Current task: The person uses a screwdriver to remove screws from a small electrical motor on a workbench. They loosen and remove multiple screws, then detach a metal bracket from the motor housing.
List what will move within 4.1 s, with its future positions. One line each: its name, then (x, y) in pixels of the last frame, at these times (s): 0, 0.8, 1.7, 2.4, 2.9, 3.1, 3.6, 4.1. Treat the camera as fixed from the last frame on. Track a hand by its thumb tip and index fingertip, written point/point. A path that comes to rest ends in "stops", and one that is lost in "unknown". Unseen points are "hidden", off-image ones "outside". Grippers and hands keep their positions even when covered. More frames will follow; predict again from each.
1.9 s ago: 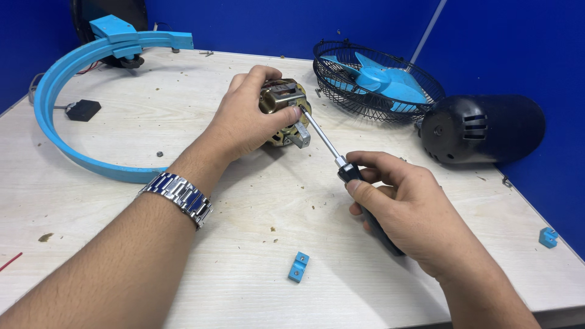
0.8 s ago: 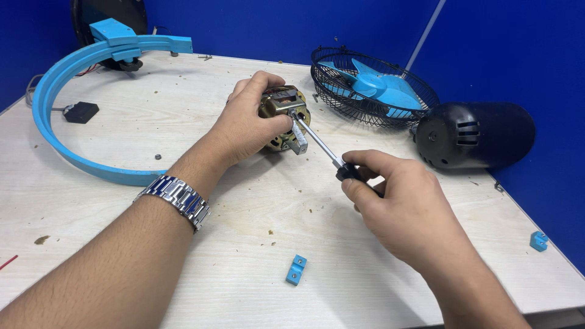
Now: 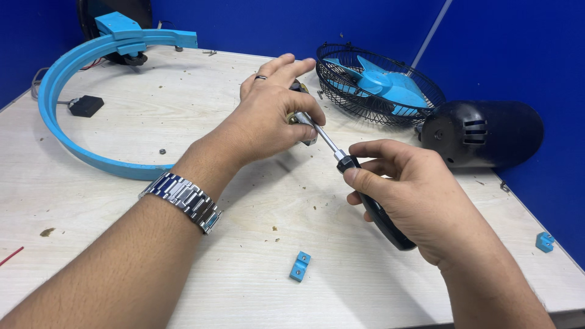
black-handled screwdriver: (353, 171) (375, 155) (367, 161) (381, 148) (384, 148) (382, 149) (385, 140) (382, 129)
brass-colored electric motor: (289, 110) (289, 110) (271, 102) (264, 103) (263, 104) (265, 103) (267, 99) (267, 99)
bent metal bracket: (310, 137) (312, 126) hidden hidden hidden hidden hidden (317, 109)
short silver screw: hidden (304, 102) hidden hidden hidden hidden hidden (294, 92)
left hand: (321, 137)/(321, 128) (305, 115)/(302, 70) (333, 132)/(329, 128) (335, 127)/(330, 123) (338, 125)/(331, 121) (337, 126)/(331, 119) (332, 121)/(332, 118) (326, 128)/(314, 126)
right hand: (353, 178)/(354, 161) (393, 200)/(401, 170) (398, 186)/(414, 162) (421, 189)/(437, 163) (408, 190)/(421, 160) (440, 161)/(433, 147) (408, 165)/(417, 147) (416, 157)/(417, 133)

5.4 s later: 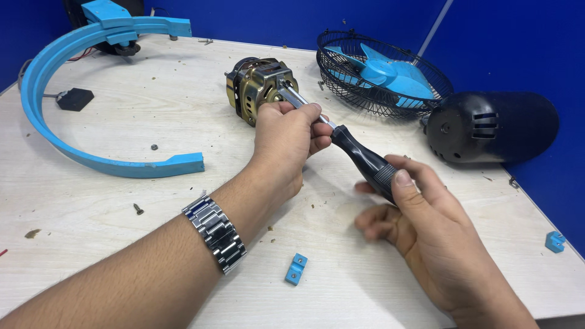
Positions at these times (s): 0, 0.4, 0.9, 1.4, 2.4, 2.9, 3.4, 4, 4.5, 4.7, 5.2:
black-handled screwdriver: (346, 141) (350, 140) (338, 128) (245, 120) (242, 132) (242, 131) (242, 130) (242, 130) (245, 133) stops
brass-colored electric motor: (260, 89) (260, 89) (260, 89) (260, 89) (254, 83) (256, 88) (257, 89) (258, 87) (251, 84) stops
bent metal bracket: (293, 100) (289, 97) (281, 86) (273, 76) (276, 72) (277, 74) (278, 75) stops
left hand: (313, 110)/(307, 110) (309, 112)/(277, 102) (301, 75)/(294, 71) (235, 56)/(241, 53) (264, 72)/(248, 69) (264, 74)/(249, 71) (266, 78)/(247, 65) stops
right hand: (400, 177)/(376, 164) (375, 199)/(383, 161) (402, 189)/(379, 148) (276, 85)/(285, 93) (275, 83)/(277, 86) (275, 88)/(280, 90) (281, 88)/(285, 88) (279, 86)/(283, 95) (280, 88)/(280, 92) (278, 89)/(281, 95) (278, 94)/(282, 100)

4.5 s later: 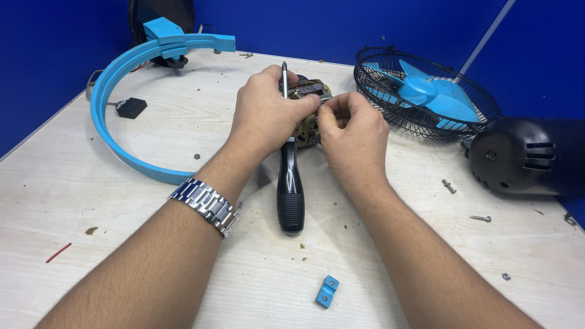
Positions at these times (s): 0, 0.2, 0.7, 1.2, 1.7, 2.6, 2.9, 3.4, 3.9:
bent metal bracket: (325, 99) (326, 99) (327, 100) (326, 99) (327, 100) (327, 99) (327, 100) (327, 133) (327, 132)
right hand: (326, 109)/(326, 113) (324, 111)/(327, 116) (324, 115)/(327, 121) (325, 118)/(328, 113) (326, 112)/(328, 117) (323, 122)/(327, 125) (328, 119)/(329, 120) (395, 153)/(398, 144) (453, 165)/(444, 152)

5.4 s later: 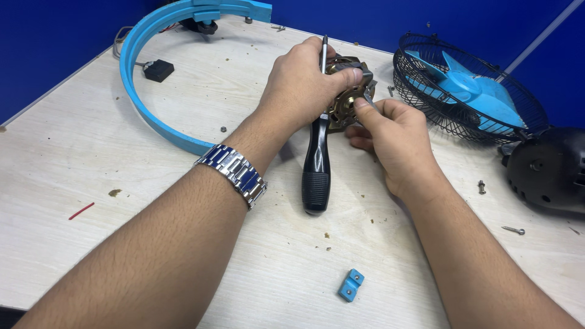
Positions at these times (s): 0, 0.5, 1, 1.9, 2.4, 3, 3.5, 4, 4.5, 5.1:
black-handled screwdriver: (320, 128) (313, 117) (370, 130) (409, 187) (408, 188) (408, 183) (402, 180) (395, 181) (392, 186) (380, 195)
brass-colored electric motor: (343, 92) (358, 93) (358, 93) (358, 93) (358, 93) (358, 93) (356, 88) stops
bent metal bracket: (367, 97) (380, 113) (381, 122) (384, 138) (383, 136) (384, 137) (378, 135) (377, 139) (376, 133) (379, 134)
left hand: (358, 74)/(332, 63) (330, 38)/(328, 56) (375, 41)/(377, 71) (383, 144)/(381, 169) (381, 139)/(379, 167) (342, 123)/(291, 73) (341, 122)/(314, 59) (338, 125)/(315, 56) (337, 122)/(305, 52) (340, 124)/(308, 53)
right hand: (358, 103)/(355, 116) (382, 102)/(369, 117) (358, 169)/(368, 135) (411, 218)/(409, 196) (407, 219)/(411, 193) (410, 218)/(414, 189) (405, 215)/(412, 194) (399, 211)/(400, 183) (385, 228)/(412, 180) (414, 260)/(437, 242)

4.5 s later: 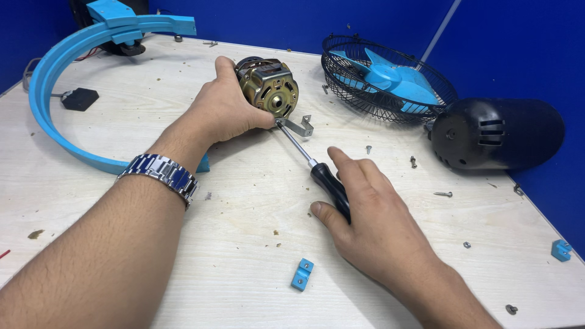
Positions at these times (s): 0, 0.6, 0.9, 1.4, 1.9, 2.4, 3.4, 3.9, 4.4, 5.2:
black-handled screwdriver: (323, 175) (316, 185) (338, 183) (375, 110) (368, 103) (354, 111) (341, 134) (343, 138) (370, 122) (369, 129)
brass-colored electric motor: (267, 90) (271, 90) (268, 90) (257, 82) (249, 61) (245, 66) (250, 74) (252, 75) (262, 87) (258, 86)
bent metal bracket: (300, 129) (302, 129) (301, 129) (296, 107) (295, 66) (292, 78) (299, 102) (302, 104) (302, 120) (300, 120)
left hand: (268, 125)/(227, 64) (270, 126)/(229, 64) (270, 126)/(229, 67) (271, 109)/(218, 74) (267, 76)/(226, 78) (266, 86)/(211, 73) (268, 96)/(208, 71) (268, 97)/(208, 71) (273, 108)/(221, 70) (272, 109)/(217, 71)
right hand: (322, 214)/(340, 166) (351, 237)/(371, 218) (392, 216)/(396, 214) (436, 160)/(397, 149) (434, 142)/(405, 115) (416, 155)/(388, 118) (377, 161)/(364, 138) (378, 164)/(367, 139) (411, 149)/(413, 120) (411, 135)/(419, 134)

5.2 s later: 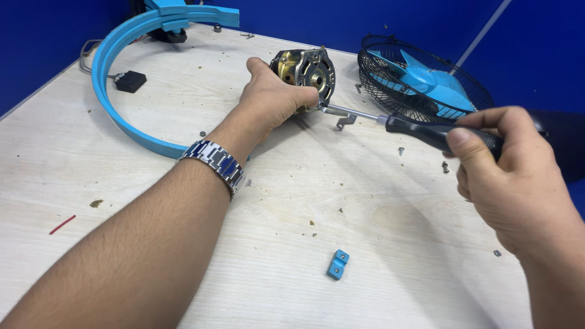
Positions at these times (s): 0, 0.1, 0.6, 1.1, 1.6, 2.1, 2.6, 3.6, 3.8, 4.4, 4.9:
black-handled screwdriver: (411, 128) (407, 123) (408, 122) (413, 117) (407, 121) (397, 133) (401, 125) stops
bent metal bracket: (342, 114) (341, 116) (340, 112) (342, 112) (341, 109) (339, 105) stops
left hand: (312, 102)/(258, 61) (313, 105)/(259, 60) (311, 101)/(255, 59) (316, 100)/(254, 58) (309, 104)/(265, 53) (307, 102)/(264, 51) (307, 103)/(263, 52) stops
right hand: (458, 137)/(466, 137) (444, 142)/(457, 129) (447, 145)/(456, 125) (460, 144)/(478, 113) (451, 137)/(456, 113) (435, 166)/(440, 134) (443, 154)/(490, 117) (460, 113)/(498, 94) (427, 136)/(457, 115) (434, 141)/(435, 146) (440, 139)/(475, 103)

